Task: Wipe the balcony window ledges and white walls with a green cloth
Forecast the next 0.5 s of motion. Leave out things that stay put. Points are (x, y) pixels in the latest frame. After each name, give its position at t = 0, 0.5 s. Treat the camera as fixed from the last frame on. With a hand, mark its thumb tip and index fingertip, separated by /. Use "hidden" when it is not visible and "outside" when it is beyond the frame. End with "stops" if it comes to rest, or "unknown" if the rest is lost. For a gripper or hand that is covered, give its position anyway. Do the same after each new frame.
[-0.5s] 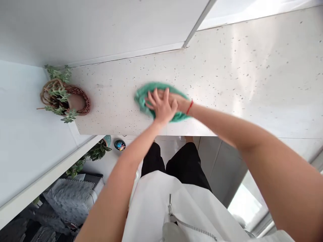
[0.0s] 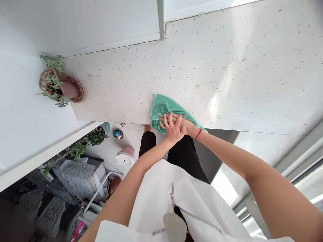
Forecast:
green cloth: (171, 114) (197, 47)
left hand: (183, 122)/(178, 113) (217, 60)/(212, 44)

